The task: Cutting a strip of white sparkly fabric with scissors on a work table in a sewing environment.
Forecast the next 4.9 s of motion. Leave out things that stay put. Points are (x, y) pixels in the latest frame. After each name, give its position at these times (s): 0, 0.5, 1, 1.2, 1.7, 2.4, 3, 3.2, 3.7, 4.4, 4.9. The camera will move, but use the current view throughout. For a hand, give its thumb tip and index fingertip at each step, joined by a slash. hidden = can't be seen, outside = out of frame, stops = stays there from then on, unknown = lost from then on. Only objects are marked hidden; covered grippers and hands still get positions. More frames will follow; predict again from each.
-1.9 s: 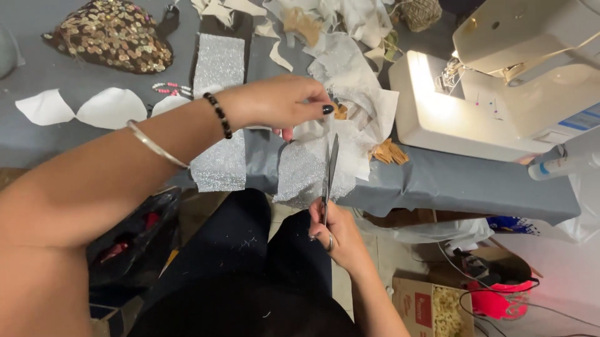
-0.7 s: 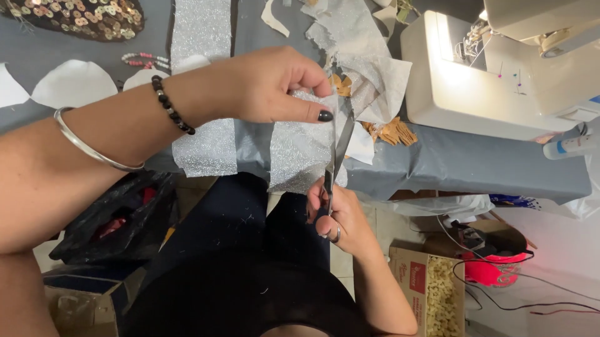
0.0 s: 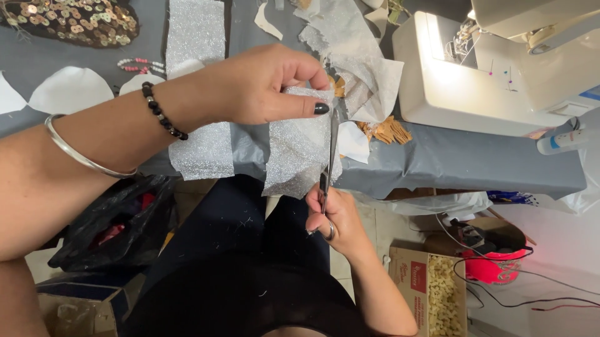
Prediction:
metal scissors: (329, 167) (334, 158) (335, 156) (338, 154) (337, 149) (352, 110) (351, 112) (349, 116) (372, 147) (415, 203) (400, 217)
white sparkly fabric strip: (298, 148) (301, 147) (300, 148) (302, 148) (296, 148) (288, 143) (299, 83) (309, 80) (191, 159) (314, 238) (306, 243)
left hand: (320, 110)/(326, 96) (329, 122)/(317, 116) (335, 110)/(322, 116) (333, 119)/(317, 124) (335, 110)/(318, 119) (347, 92)/(340, 90) (334, 99)/(323, 109) (301, 94)/(295, 102) (337, 194)/(335, 194) (320, 230)/(336, 210) (294, 245)/(300, 207)
right hand: (309, 215)/(319, 213) (327, 215)/(322, 202) (333, 221)/(325, 204) (331, 215)/(328, 200) (324, 206)/(330, 201) (336, 168)/(341, 173) (321, 133)/(340, 116) (322, 138)/(340, 128) (375, 42)/(396, 50) (338, 237)/(369, 225) (332, 245)/(359, 237)

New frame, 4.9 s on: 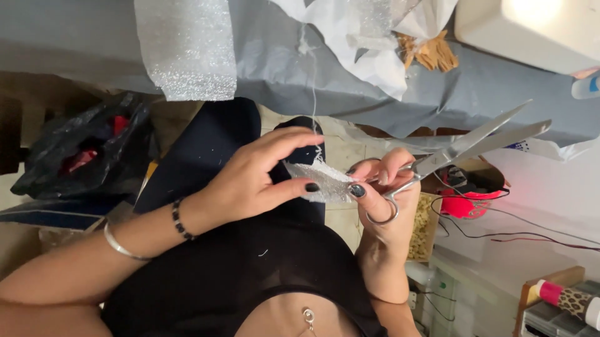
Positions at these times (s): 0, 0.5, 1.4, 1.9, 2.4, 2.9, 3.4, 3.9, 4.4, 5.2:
metal scissors: (442, 157) (404, 173) (318, 181) (315, 179) (315, 180) (312, 178) (311, 174) (309, 166) (305, 163) (304, 162)
white sparkly fabric strip: (323, 182) (285, 168) (269, 162) (265, 161) (262, 162) (263, 163) (263, 168) (261, 167) (258, 162) (258, 161)
left hand: (311, 183)/(320, 139) (291, 149)/(286, 157) (281, 140)/(294, 125) (275, 139)/(283, 120) (268, 134)/(281, 124) (266, 133)/(279, 120) (272, 136)/(280, 147) (265, 133)/(273, 144) (270, 142)/(273, 146) (268, 134)/(272, 147)
right hand: (355, 186)/(385, 178) (343, 207)/(355, 178) (323, 226)/(323, 210) (320, 224)/(321, 210) (322, 226)/(324, 212) (316, 222)/(320, 209) (317, 221)/(317, 204) (312, 215)/(320, 199) (315, 214)/(312, 196) (310, 210)/(313, 196)

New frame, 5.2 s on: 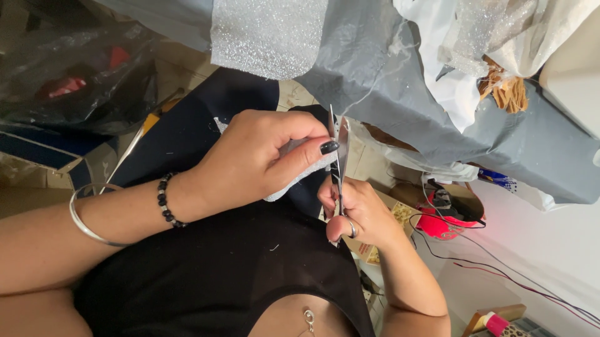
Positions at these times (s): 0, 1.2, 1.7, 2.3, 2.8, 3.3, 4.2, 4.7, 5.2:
metal scissors: (338, 172) (387, 163) (401, 176) outside outside outside (527, 285) (521, 265) (586, 253)
white sparkly fabric strip: (303, 168) (300, 185) (300, 218) (352, 124) (439, 128) (508, 241) (438, 245) (435, 228) (455, 234)
left hand: (325, 143)/(319, 155) (332, 161)/(334, 159) (344, 213)/(356, 204) (288, 191)/(305, 151) (310, 202)/(337, 196) (363, 221)/(398, 221) unknown
right hand: (339, 231)/(335, 208) (370, 227)/(352, 203) (324, 205)/(340, 198) (464, 43)/(503, 30) outside outside (484, 267)/(474, 256) (458, 250)/(457, 243) (490, 245)/(486, 235)

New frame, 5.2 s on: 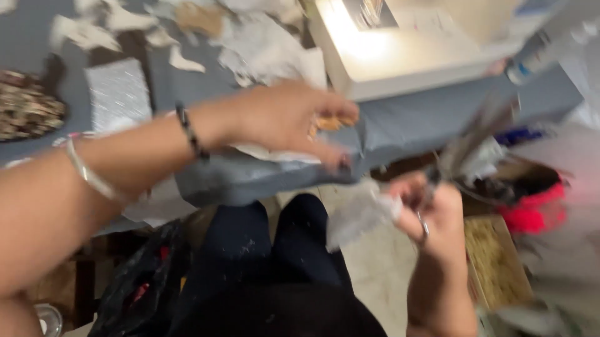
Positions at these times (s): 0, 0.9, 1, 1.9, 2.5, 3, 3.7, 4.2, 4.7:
metal scissors: (455, 159) hidden hidden (370, 193) (492, 117) (563, 128) (375, 194) (384, 226) (342, 237)
white sparkly fabric strip: (361, 213) (248, 155) (248, 158) (248, 175) (345, 209) (383, 172) (292, 154) (292, 153) (286, 145)
left hand: (349, 148)/(356, 107) (252, 220)/(260, 211) (252, 220)/(259, 213) (279, 245)/(237, 197) (293, 287)/(301, 269) (267, 207)/(282, 223) (279, 233)/(284, 218) (340, 201)/(342, 185) (335, 207)/(334, 201)

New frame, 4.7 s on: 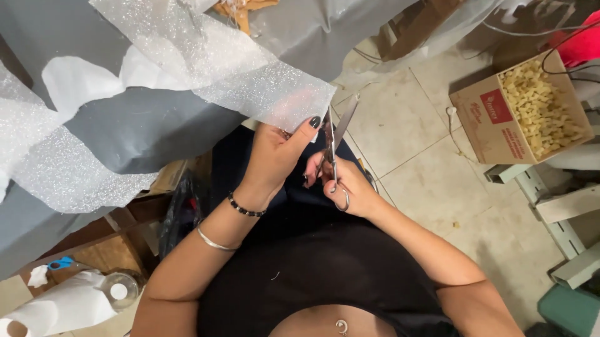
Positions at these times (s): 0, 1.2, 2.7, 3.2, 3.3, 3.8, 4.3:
metal scissors: (333, 150) (370, 99) (327, 158) stops
white sparkly fabric strip: (220, 58) (226, 57) (230, 63) (230, 59) stops
left hand: (312, 119)/(311, 111) (308, 116)/(304, 116) (319, 122)/(306, 145) (324, 119)/(310, 140) (328, 116)/(315, 137) (323, 125)/(311, 145) (328, 120)/(321, 130)
right hand: (327, 186)/(305, 169) (316, 128)/(329, 118) (322, 194)/(315, 198) (316, 194)/(315, 203) (316, 195)/(315, 203) (323, 195)/(317, 199) (317, 197)/(319, 203)

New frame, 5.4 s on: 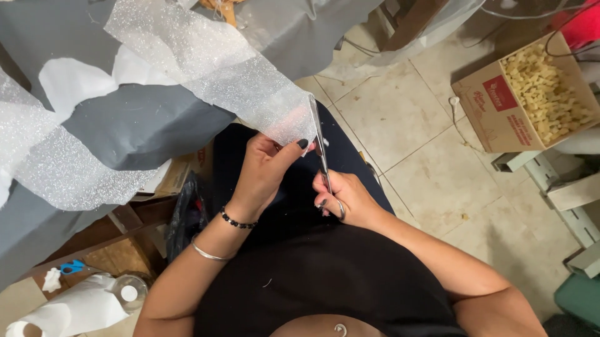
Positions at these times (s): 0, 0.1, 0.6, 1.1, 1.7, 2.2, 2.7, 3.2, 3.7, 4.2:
metal scissors: (321, 154) (320, 154) (318, 158) (319, 155) (315, 159) (311, 156) (316, 159) (308, 156) (304, 164) (275, 168)
white sparkly fabric strip: (216, 67) (214, 70) (234, 86) (239, 85) (222, 87) (217, 97) (211, 94) (211, 90) (186, 102) (175, 101)
left hand: (311, 141)/(306, 133) (310, 142)/(304, 135) (287, 155)/(281, 152) (277, 157)/(278, 151) (260, 167)/(260, 161) (244, 180)/(241, 180) (239, 187)/(238, 182) (236, 168)/(233, 169) (219, 172)/(206, 190) (224, 176)/(199, 199)
right hand: (315, 202)/(323, 201) (316, 205)/(323, 200) (324, 211)/(322, 195) (324, 205)/(329, 195) (327, 219)/(328, 194) (325, 212)/(329, 190) (330, 212)/(341, 191) (324, 211)/(331, 189) (318, 216)/(332, 191) (278, 209)/(309, 185)

